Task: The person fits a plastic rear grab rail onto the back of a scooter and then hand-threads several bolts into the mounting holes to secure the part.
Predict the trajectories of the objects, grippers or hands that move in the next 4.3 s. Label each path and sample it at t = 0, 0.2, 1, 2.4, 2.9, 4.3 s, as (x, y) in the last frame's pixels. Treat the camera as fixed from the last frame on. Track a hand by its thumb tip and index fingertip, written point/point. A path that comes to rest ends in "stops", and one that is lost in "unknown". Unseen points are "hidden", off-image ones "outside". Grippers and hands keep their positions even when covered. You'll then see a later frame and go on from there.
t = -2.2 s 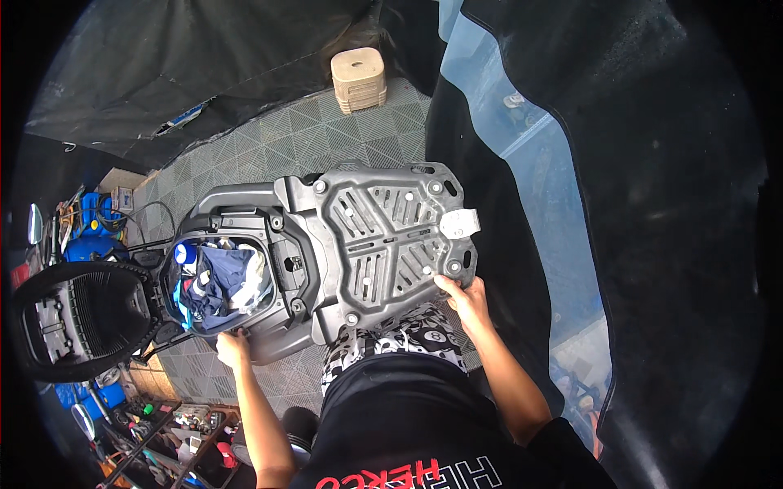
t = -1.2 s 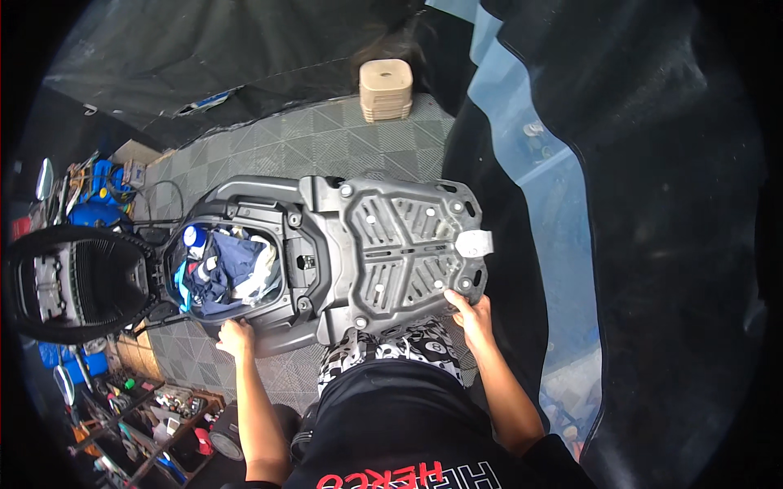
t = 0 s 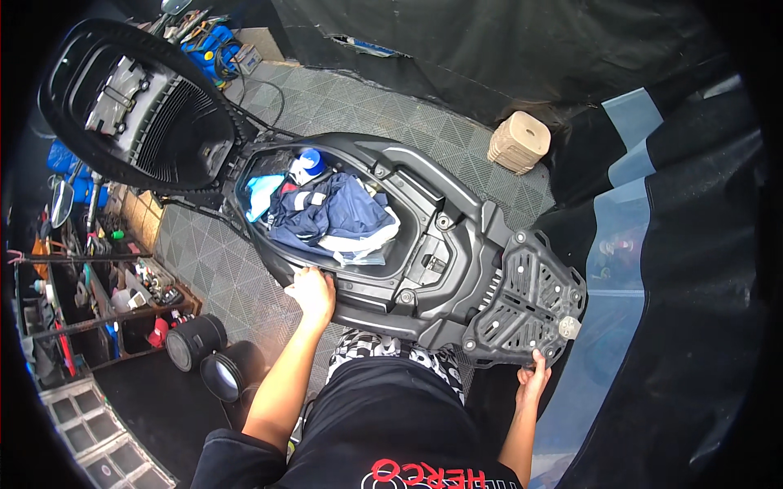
black grab rail with luggage rack: (489, 281) (489, 280) (482, 283) (482, 280) (485, 285) (495, 303)
small metal bolt: (306, 270) (307, 269) (307, 268) (302, 266) (297, 265) (328, 278)
left hand: (326, 273)/(317, 273) (326, 271)/(317, 274) (326, 274)/(314, 274) (323, 271)/(310, 268) (310, 266)/(305, 267) (349, 281)/(344, 281)
right hand: (538, 347)/(536, 358) (537, 347)/(536, 358) (533, 348)/(534, 357) (537, 346)/(535, 357) (541, 350)/(533, 361) (452, 219)/(450, 212)

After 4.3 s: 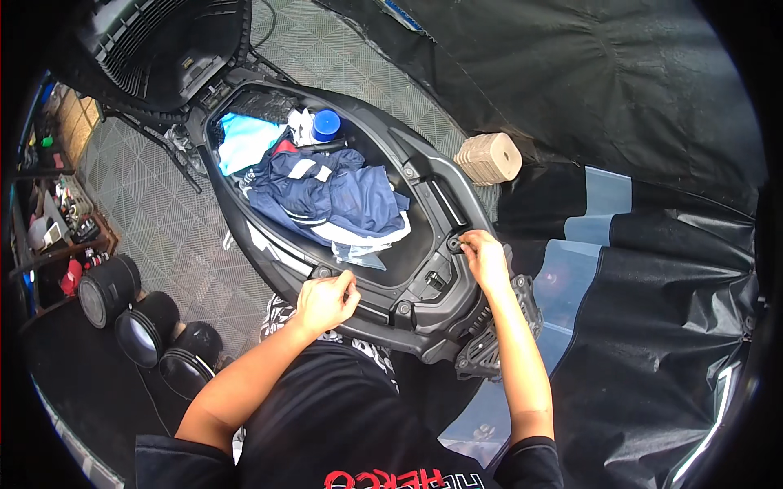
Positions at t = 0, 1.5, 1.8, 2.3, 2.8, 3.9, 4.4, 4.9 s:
right hand: (464, 243)/(464, 236) (449, 241)/(459, 238) (449, 239)/(463, 243) (460, 244)/(461, 238) stops

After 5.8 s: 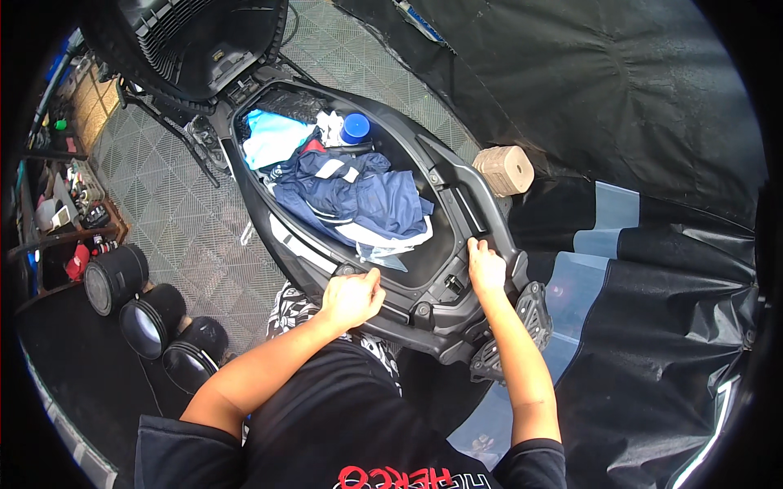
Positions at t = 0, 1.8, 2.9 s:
left hand: (378, 284)/(372, 282) (389, 300)/(391, 296) outside
right hand: (475, 252)/(476, 243) (396, 381)/(396, 385) (424, 481)/(421, 484)

